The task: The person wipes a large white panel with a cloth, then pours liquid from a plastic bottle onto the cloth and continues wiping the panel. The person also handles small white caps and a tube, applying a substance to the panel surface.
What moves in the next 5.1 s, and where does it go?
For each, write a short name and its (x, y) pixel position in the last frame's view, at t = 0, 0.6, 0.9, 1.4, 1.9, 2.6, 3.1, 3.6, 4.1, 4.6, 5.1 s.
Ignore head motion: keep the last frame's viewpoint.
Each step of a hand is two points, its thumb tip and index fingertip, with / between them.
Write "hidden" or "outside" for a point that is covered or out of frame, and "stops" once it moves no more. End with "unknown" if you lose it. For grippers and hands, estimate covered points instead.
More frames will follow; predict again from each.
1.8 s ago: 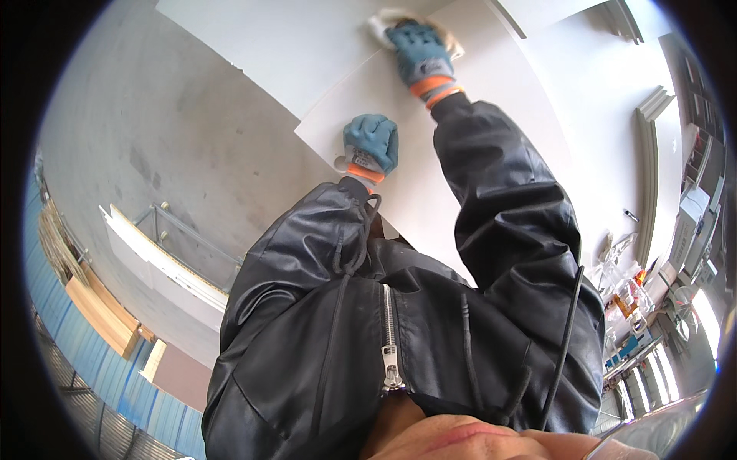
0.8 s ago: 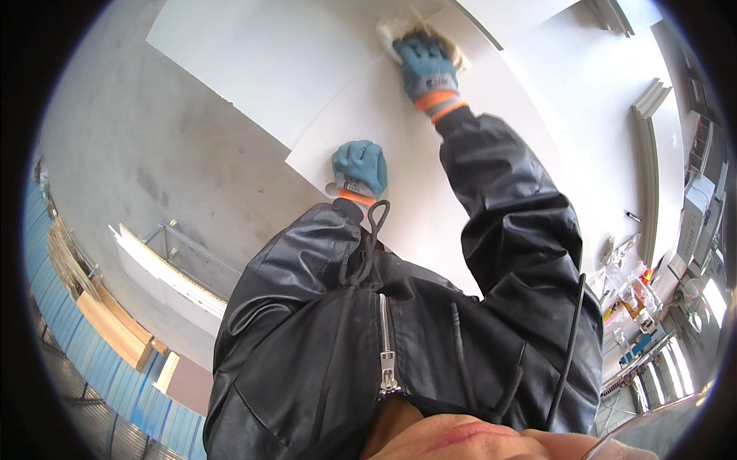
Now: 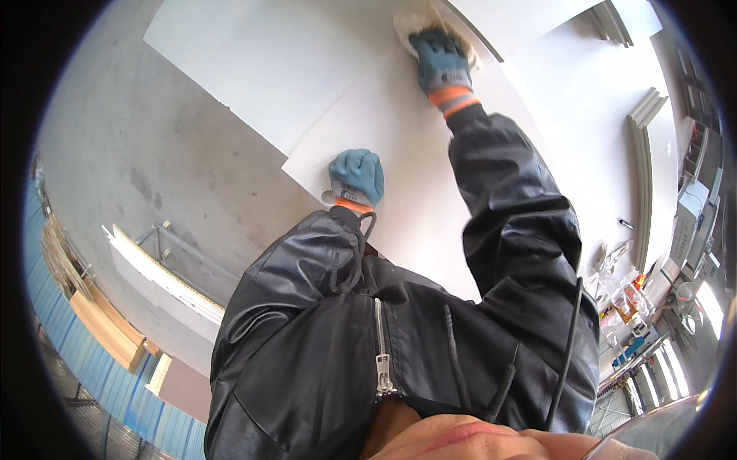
cream wiping cloth: (433, 34) (402, 54) (437, 34) (506, 75) (433, 17) (573, 184) (339, 149) (363, 206) (421, 117) (468, 66) (587, 265)
left hand: (378, 170)/(373, 160) (377, 168)/(371, 157) (381, 173)/(367, 158) (373, 168)/(368, 157) (369, 165)/(368, 157) (369, 153)/(367, 151) (316, 189)/(315, 184) (292, 270)/(291, 268) (354, 240)/(354, 236) (416, 197)/(408, 181) (400, 187)/(396, 174)
right hand: (422, 59)/(411, 42) (404, 74)/(390, 58) (417, 50)/(408, 33) (497, 96)/(491, 77) (443, 36)/(439, 21) (563, 201)/(568, 190) (338, 185)/(334, 174) (380, 212)/(382, 191) (411, 142)/(404, 126) (455, 86)/(456, 68) (582, 253)/(589, 246)

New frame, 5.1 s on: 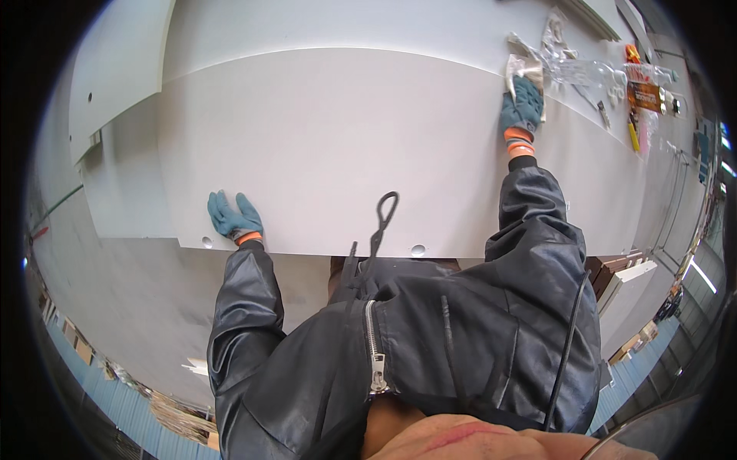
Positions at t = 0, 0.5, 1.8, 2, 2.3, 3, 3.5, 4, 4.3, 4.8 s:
cream wiping cloth: (524, 78) (348, 56) (638, 185) (638, 196) (598, 159) (523, 224) (612, 214) (507, 264) (622, 227) (612, 189)
left hand: (240, 194)/(222, 190) (231, 192)/(215, 190) (484, 139)/(468, 120) (484, 137)/(471, 117) (491, 133)/(481, 116) (380, 240)/(372, 229) (420, 221)/(415, 216) (461, 209)/(451, 198) (467, 206)/(459, 195) (458, 233)/(452, 225)
right hand: (502, 72)/(501, 57) (346, 79)/(337, 65) (637, 188)/(638, 186) (625, 199)/(627, 197) (585, 162)/(590, 156) (532, 236)/(531, 222) (606, 212)/(603, 212) (517, 253)/(506, 244) (623, 227)/(621, 223) (604, 186)/(607, 182)

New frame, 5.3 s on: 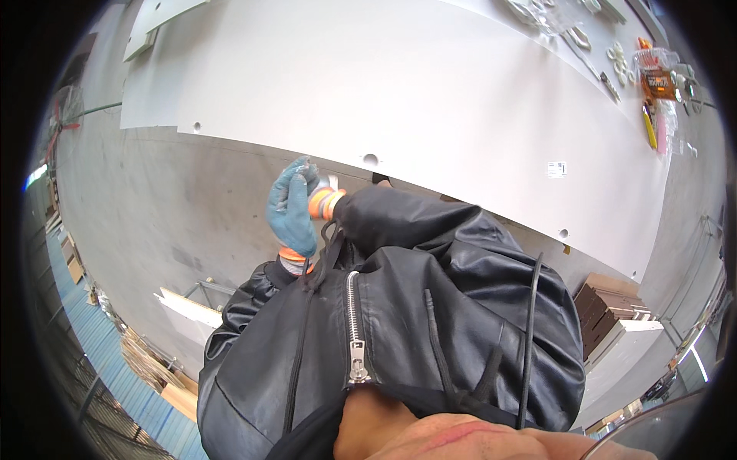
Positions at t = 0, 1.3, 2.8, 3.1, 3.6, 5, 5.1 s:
cream wiping cloth: (326, 184) (404, 23) (252, 88) (331, 96) (369, 116) (370, 126) (372, 129)
large white panel: (449, 92) (449, 92) (449, 92) (449, 92) (444, 101) (444, 125) (437, 120)
left hand: (295, 178)/(301, 165) (200, 170)/(205, 164) (251, 140)/(262, 142) (282, 135)/(304, 140) (285, 140)/(303, 141) (275, 182)/(290, 182) (276, 185)/(293, 185)
right hand: (308, 186)/(304, 173) (405, 23)/(410, 24) (261, 73)/(250, 80) (344, 80)/(332, 83) (384, 108)/(373, 105) (379, 111)/(370, 117) (382, 114)/(373, 120)

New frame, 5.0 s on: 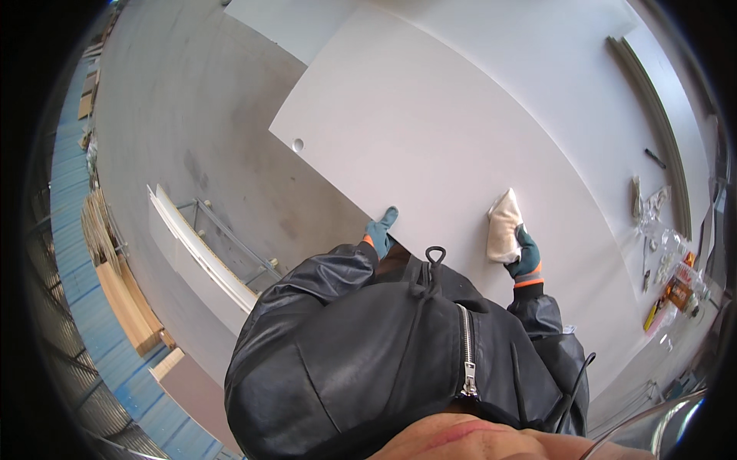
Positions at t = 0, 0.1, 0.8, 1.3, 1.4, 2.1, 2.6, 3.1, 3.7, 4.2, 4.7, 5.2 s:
cream wiping cloth: (503, 228) (503, 231) (505, 233) (497, 227) (494, 225) (561, 296) (565, 310) (586, 336) (587, 339) (587, 334) (599, 357) (584, 387)
large white panel: (518, 230) (516, 222) (515, 235) (503, 224) (502, 212) (510, 223) (514, 229) (530, 250) (540, 260) (545, 251) (594, 306) (594, 306)
left hand: (391, 208)/(396, 212) (391, 212)/(398, 216) (392, 220)/(396, 225) (411, 203)/(406, 207) (417, 202)/(411, 205) (462, 207)/(449, 204) (489, 211)/(473, 204) (500, 229)/(482, 220) (505, 235)/(486, 225) (499, 232)/(482, 223) (567, 271)/(563, 253) unknown
right hand: (521, 226)/(506, 219) (521, 229)/(506, 223) (523, 238)/(513, 228) (514, 228)/(504, 221) (513, 227)/(503, 219) (569, 305)/(566, 293) (572, 318)/(570, 309) (591, 341)/(589, 332) (592, 346)/(591, 336) (592, 341)/(590, 332) (601, 363)/(601, 354) (586, 390)/(587, 384)

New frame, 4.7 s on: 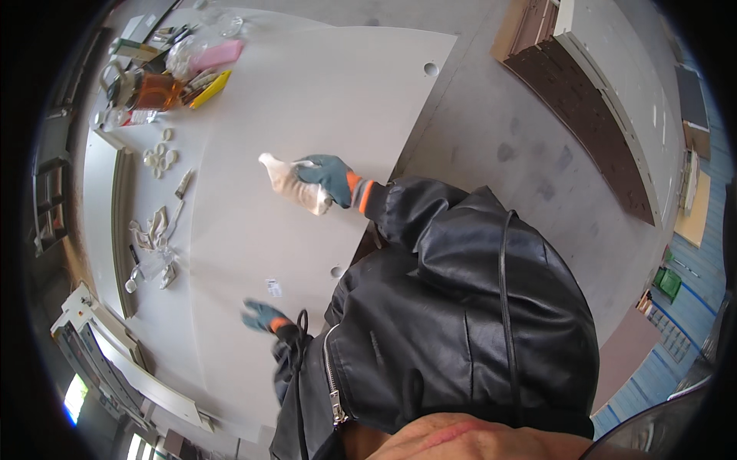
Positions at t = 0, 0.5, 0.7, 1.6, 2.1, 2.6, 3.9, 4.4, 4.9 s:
cream wiping cloth: (295, 184) (385, 120) (392, 116) (389, 85) (273, 94) (177, 144) (157, 229) stops
right hand: (302, 170)/(296, 169) (387, 112)/(375, 117) (392, 108)/(379, 114) (390, 79)/(377, 88) (283, 80)/(274, 90) (178, 129)/(177, 133) (210, 77)/(211, 68) (220, 73)/(225, 63) (208, 84)/(211, 74)

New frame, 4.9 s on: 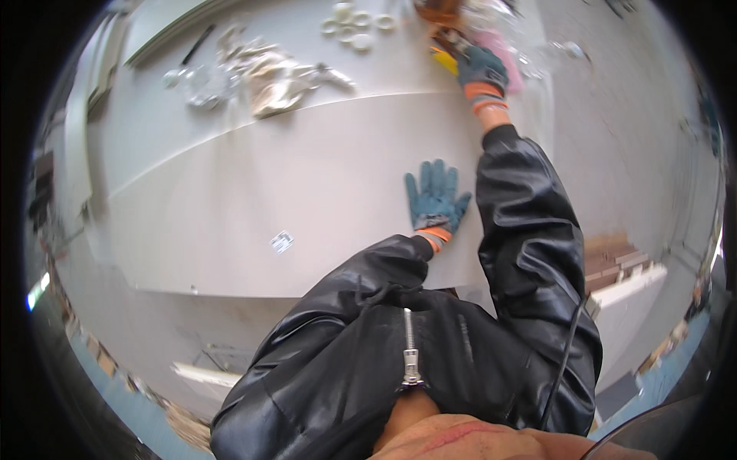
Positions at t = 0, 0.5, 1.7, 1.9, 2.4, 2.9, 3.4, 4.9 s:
small white tube with brown end: (335, 77) (335, 77) (335, 77) (342, 81) (369, 103) (451, 268) (508, 322) (378, 239)
left hand: (465, 198)/(452, 170) (464, 203)/(457, 175) (322, 79)/(337, 62) (331, 75)/(343, 67) (365, 113)/(368, 99) (440, 254)/(443, 258) (493, 303)/(490, 311) (381, 237)/(390, 245)
right hand: (458, 56)/(467, 53) (427, 88)/(431, 78) (426, 87)/(431, 85) (425, 87)/(429, 84) (406, 99)/(406, 91) (453, 246)/(446, 244) (517, 298)/(514, 289) (476, 54)/(481, 51)

